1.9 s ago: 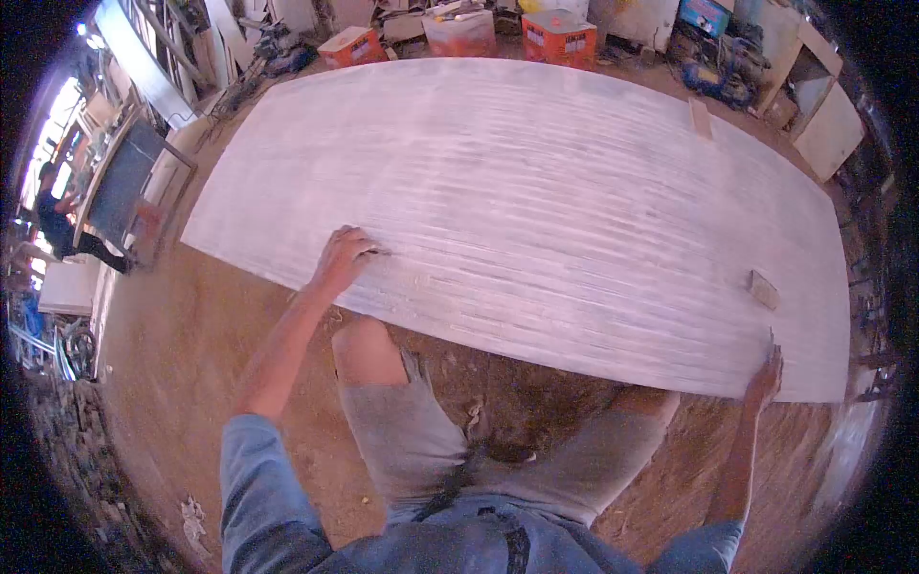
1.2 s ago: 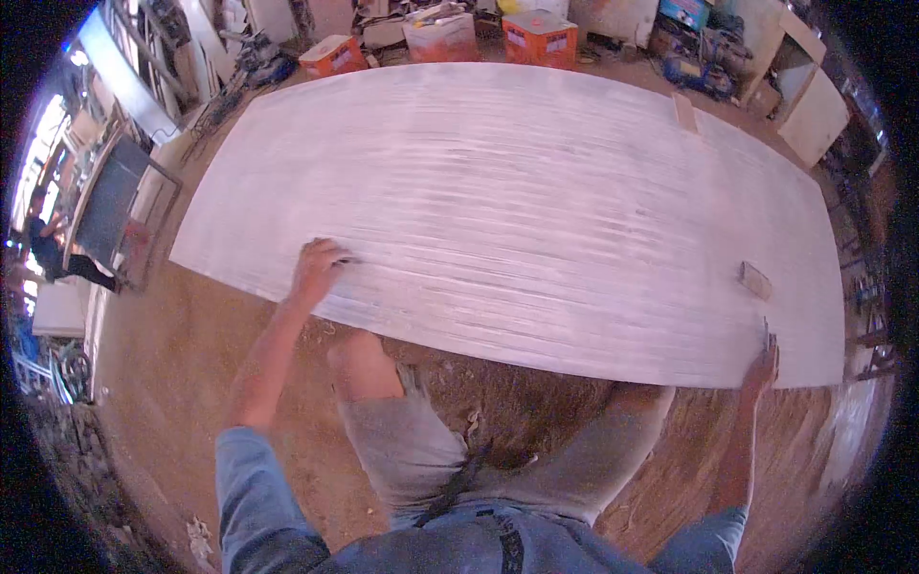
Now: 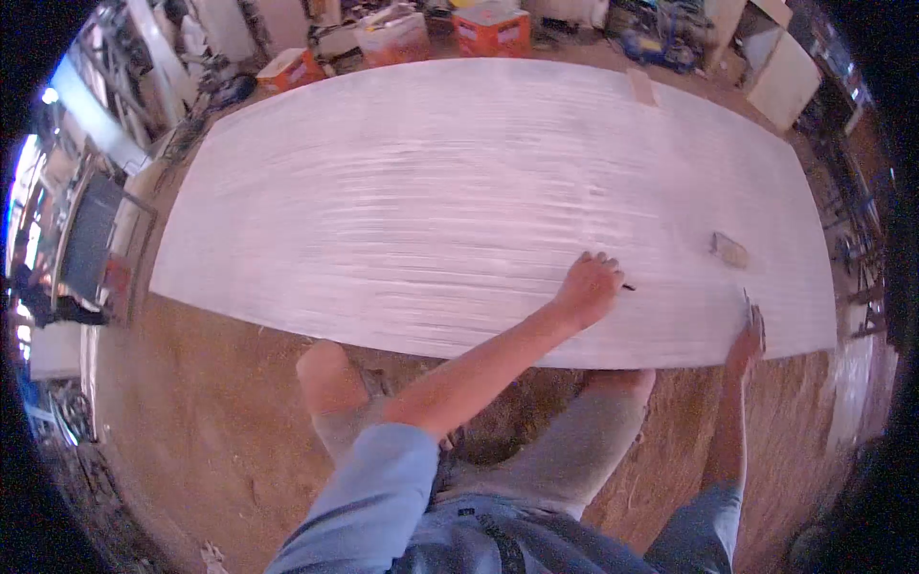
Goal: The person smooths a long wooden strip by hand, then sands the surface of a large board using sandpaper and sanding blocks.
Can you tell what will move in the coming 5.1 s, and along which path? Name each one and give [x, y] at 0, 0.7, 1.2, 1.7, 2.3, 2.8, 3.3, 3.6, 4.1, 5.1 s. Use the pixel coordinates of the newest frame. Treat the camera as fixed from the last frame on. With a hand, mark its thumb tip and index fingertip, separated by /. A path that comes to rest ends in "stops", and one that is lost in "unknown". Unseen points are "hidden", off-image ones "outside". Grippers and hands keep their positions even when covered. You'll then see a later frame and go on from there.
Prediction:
small dark scraper blade: [626, 287] [585, 284] [404, 252] [488, 260] [692, 275] [426, 254] [668, 266] [446, 243] [690, 264] [354, 242]
left hand: [608, 291]/[612, 284] [564, 285]/[572, 279] [403, 255]/[409, 247] [476, 266]/[486, 255] [682, 273]/[679, 272] [424, 260]/[433, 250] [653, 266]/[653, 266] [450, 247]/[457, 237] [677, 264]/[677, 262] [358, 246]/[361, 238]

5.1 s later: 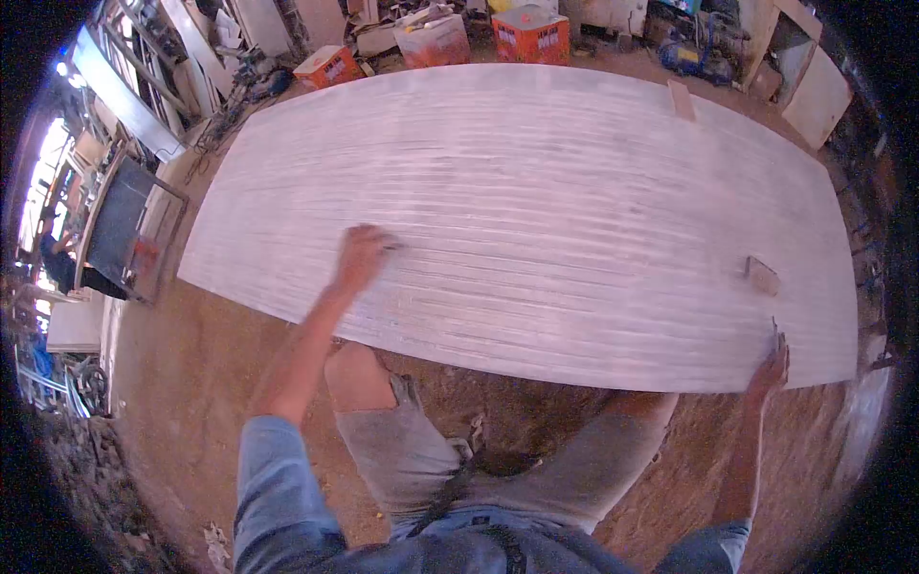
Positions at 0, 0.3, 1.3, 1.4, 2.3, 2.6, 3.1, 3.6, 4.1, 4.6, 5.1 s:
small dark scraper blade: [389, 247] [512, 259] [566, 253] [460, 241] [618, 261] [593, 252] [653, 261] [708, 262] [461, 254] [685, 381] [551, 370]
thin silver metal tool: [775, 330] [776, 331] [777, 332] [776, 334] [775, 337] [776, 337] [777, 336] [776, 339] [773, 337] [773, 337] [803, 332]
left hand: [392, 251]/[396, 243] [498, 257]/[510, 252] [548, 254]/[557, 247] [454, 242]/[461, 241] [604, 259]/[616, 256] [587, 255]/[598, 249] [641, 265]/[647, 255] [698, 260]/[703, 254] [459, 263]/[463, 251] [664, 382]/[674, 371] [538, 376]/[556, 364]
right hand: [774, 354]/[783, 337] [775, 352]/[783, 336] [777, 354]/[785, 338] [774, 355]/[782, 339] [777, 356]/[784, 337] [779, 357]/[785, 337] [779, 358]/[787, 337] [780, 356]/[786, 337] [776, 358]/[783, 337] [775, 353]/[783, 336] [797, 352]/[806, 341]

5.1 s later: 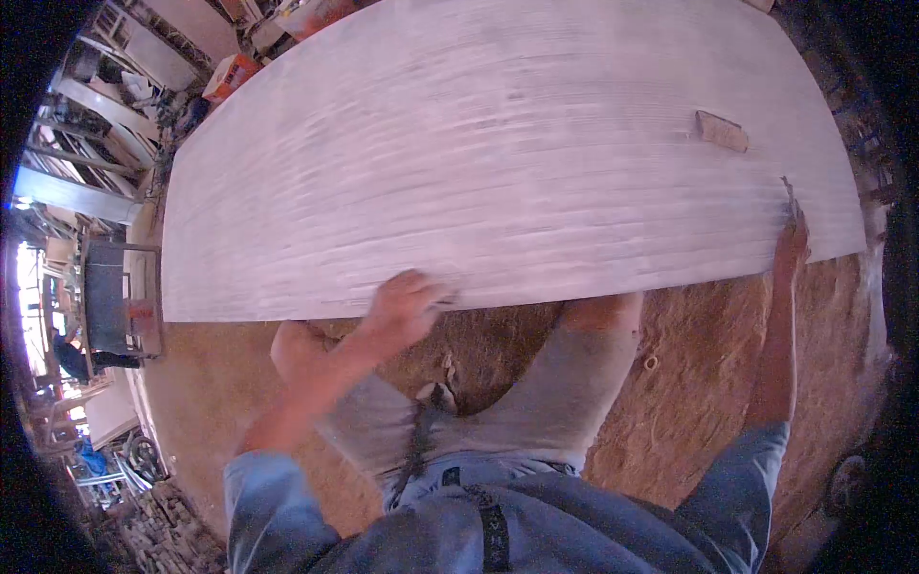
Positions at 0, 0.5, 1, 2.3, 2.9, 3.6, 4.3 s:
small dark scraper blade: [445, 300] [425, 305] [445, 300] [605, 285] [576, 285] [697, 269] [327, 313]
worn sandpaper pad: [785, 234] [795, 233] [804, 232] [802, 228] [803, 229] hidden hidden
left hand: [434, 309]/[447, 293] [424, 312]/[437, 295] [451, 309]/[460, 291] [586, 290]/[601, 273] [561, 293]/[581, 273] [680, 282]/[697, 259] [331, 322]/[343, 308]

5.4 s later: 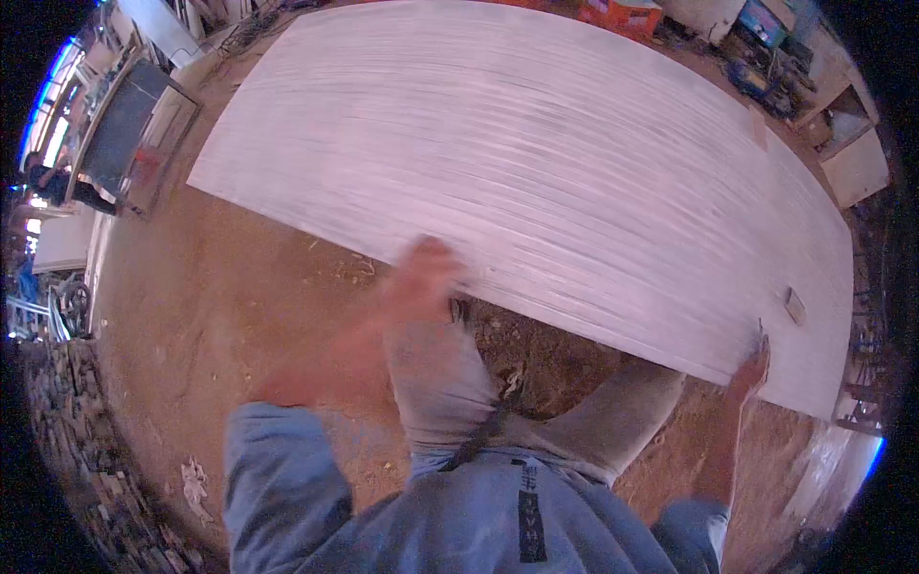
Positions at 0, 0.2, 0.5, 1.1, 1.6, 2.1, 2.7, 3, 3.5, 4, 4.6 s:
small dark scraper blade: [459, 283] [352, 240] [584, 333] [637, 333] [493, 277] [387, 238] [651, 322] [399, 225] [719, 344] [659, 365] [620, 237]
worn sandpaper pad: hidden hidden hidden hidden hidden hidden hidden hidden [765, 357] [753, 334] [753, 334]
thin silver metal tool: [761, 333] [761, 334] [760, 333] [761, 334] [760, 334] [760, 335] [760, 335] [759, 337] [754, 333] [670, 327] hidden
left hand: [450, 287]/[461, 273] [348, 241]/[358, 232] [559, 331]/[573, 326] [617, 330]/[631, 327] [477, 281]/[499, 276] [383, 235]/[395, 229] [631, 310]/[641, 309] [389, 233]/[405, 220] [706, 337]/[708, 334] [671, 346]/[667, 326] [395, 129]/[377, 111]
right hand: [756, 354]/[766, 335] [759, 355]/[768, 336] [757, 359]/[767, 339] [758, 357]/[769, 337] [758, 360]/[770, 339] [758, 359]/[769, 338] [759, 358]/[769, 339] [757, 357]/[768, 339] [753, 347]/[767, 332] [645, 358]/[668, 334] [632, 246]/[626, 233]

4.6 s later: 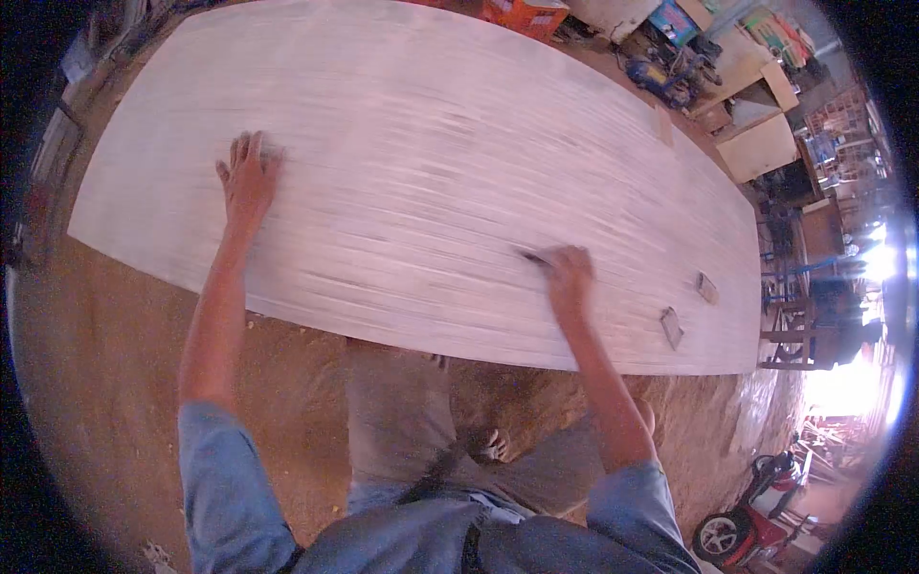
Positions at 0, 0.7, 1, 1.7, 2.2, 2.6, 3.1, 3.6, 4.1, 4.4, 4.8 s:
small dark scraper blade: [534, 258] [375, 192] [473, 202] [438, 194] [458, 183] [597, 226] [373, 164] [514, 203] [646, 248] [444, 164] [618, 227]
left hand: [276, 155]/[255, 134] [225, 150]/[208, 133] unknown
right hand: [548, 267]/[542, 255] [404, 199]/[401, 193] [494, 208]/[493, 202] [466, 199]/[463, 193] [474, 185]/[473, 181] [603, 231]/[600, 221] [403, 171]/[393, 160] [528, 205]/[523, 196] [647, 262]/[647, 245] [468, 170]/[461, 161] [622, 234]/[623, 222]

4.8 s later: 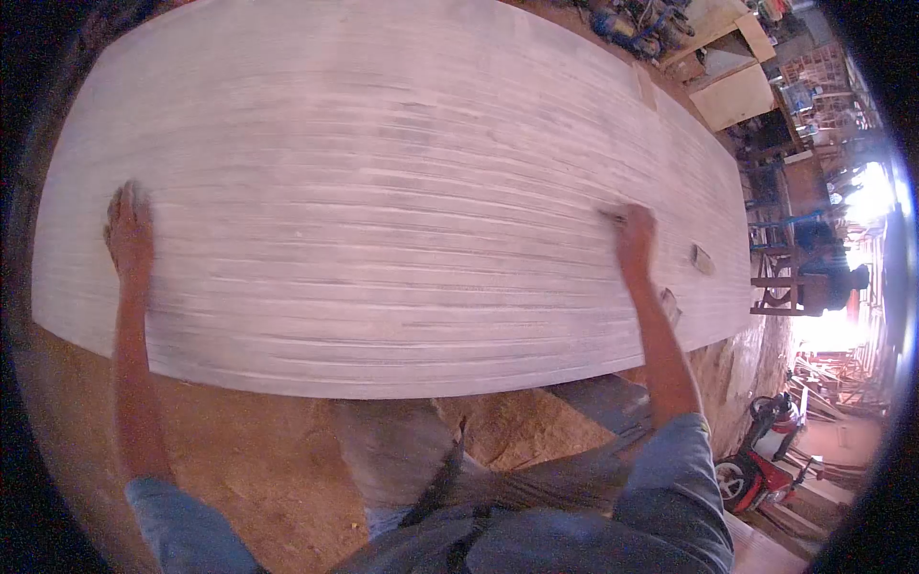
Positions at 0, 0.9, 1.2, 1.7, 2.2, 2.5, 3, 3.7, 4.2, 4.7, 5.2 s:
small dark scraper blade: [610, 215] [594, 211] [265, 169] [530, 196] [501, 189] [392, 175] [415, 179] [465, 185] [622, 210] [608, 207] [463, 177]
left hand: [144, 205]/[131, 185] [136, 201]/[126, 181] [147, 201]/[135, 181] [150, 197]/[137, 178] [153, 204]/[139, 182] [203, 204]/[190, 173] [190, 208]/[180, 181] [243, 187]/[218, 163] unknown
right hand: [615, 223]/[616, 209] [604, 222]/[597, 209] [289, 174]/[282, 164] [536, 205]/[529, 192] [510, 196]/[502, 179] [406, 178]/[397, 166] [438, 185]/[427, 172] [495, 191]/[480, 176] [626, 215]/[621, 204] [620, 215]/[611, 203] [487, 182]/[477, 169]

